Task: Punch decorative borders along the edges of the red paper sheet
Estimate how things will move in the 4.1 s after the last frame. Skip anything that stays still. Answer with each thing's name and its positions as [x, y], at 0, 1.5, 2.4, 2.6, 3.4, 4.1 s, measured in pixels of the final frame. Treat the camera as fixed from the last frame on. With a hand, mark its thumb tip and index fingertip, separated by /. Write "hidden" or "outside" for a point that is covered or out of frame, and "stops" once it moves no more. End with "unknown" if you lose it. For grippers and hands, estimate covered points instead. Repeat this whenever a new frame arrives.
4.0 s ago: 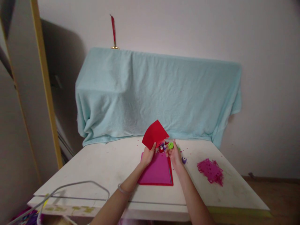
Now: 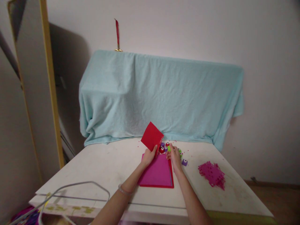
green craft punch: [169, 149] [166, 150] [167, 149] [167, 149] [163, 149] [163, 149]
right hand: [172, 145]/[169, 148] [166, 146]/[166, 149] [168, 145]/[167, 148] [168, 145]/[167, 147] [164, 147]/[163, 148] [163, 147]/[163, 147]

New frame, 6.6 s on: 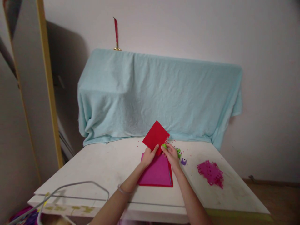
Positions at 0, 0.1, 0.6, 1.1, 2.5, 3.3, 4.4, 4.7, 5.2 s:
left hand: [158, 145]/[159, 144] [157, 145]/[158, 143] [156, 144]/[157, 146] [155, 144]/[157, 145] [157, 145]/[158, 148] [156, 143]/[157, 141] [159, 147]/[160, 150] [157, 145]/[158, 142] [155, 144]/[158, 145]
right hand: [164, 147]/[164, 146] [163, 147]/[164, 145] [163, 148]/[163, 145] [162, 148]/[163, 145] [164, 147]/[163, 145] [169, 144]/[167, 145] [170, 144]/[169, 144] stops

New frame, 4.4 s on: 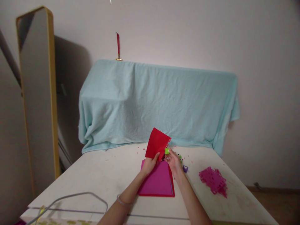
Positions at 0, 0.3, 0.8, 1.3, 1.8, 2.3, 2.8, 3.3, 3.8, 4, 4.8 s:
red paper sheet: [157, 143] [159, 143] [157, 140] [158, 141] [161, 143] [163, 146] [157, 140] stops
left hand: [159, 153]/[160, 157] [157, 152]/[158, 149] [156, 151]/[158, 151] [157, 152]/[158, 154] [157, 153]/[160, 155] [159, 153]/[161, 155] [156, 150]/[158, 150] [157, 151]/[159, 153] [157, 151]/[159, 155] [156, 150]/[159, 153] [156, 150]/[157, 148]
right hand: [170, 150]/[169, 151] [170, 150]/[169, 150] [171, 150]/[170, 149] [169, 151]/[168, 150] [168, 151]/[167, 149] [169, 150]/[168, 148] [169, 151]/[168, 150] [167, 152]/[166, 151] [165, 153]/[165, 150] [163, 155]/[164, 151] [162, 157]/[162, 153]

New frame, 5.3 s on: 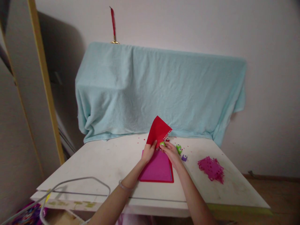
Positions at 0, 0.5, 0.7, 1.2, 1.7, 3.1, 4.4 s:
red paper sheet: [158, 131] [160, 131] [162, 132] [163, 133] [163, 134] stops
left hand: [157, 140]/[157, 139] [157, 142]/[159, 142] [158, 142]/[159, 144] [157, 143]/[159, 145] [157, 143]/[159, 144] [158, 143]/[160, 146] [160, 144]/[160, 149]

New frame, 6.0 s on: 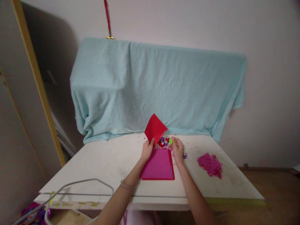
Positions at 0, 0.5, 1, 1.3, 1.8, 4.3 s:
red paper sheet: [155, 129] [158, 131] [158, 132] [157, 131] [155, 130] [142, 128]
left hand: [154, 139]/[156, 140] [156, 140]/[159, 145] [156, 140]/[158, 145] [155, 140]/[158, 147] [154, 140]/[157, 148] [142, 140]/[144, 144]
right hand: [174, 140]/[173, 138] [169, 143]/[171, 140] [171, 146]/[170, 141] [178, 131]/[178, 129] [186, 135]/[184, 135] [184, 154]/[182, 150]

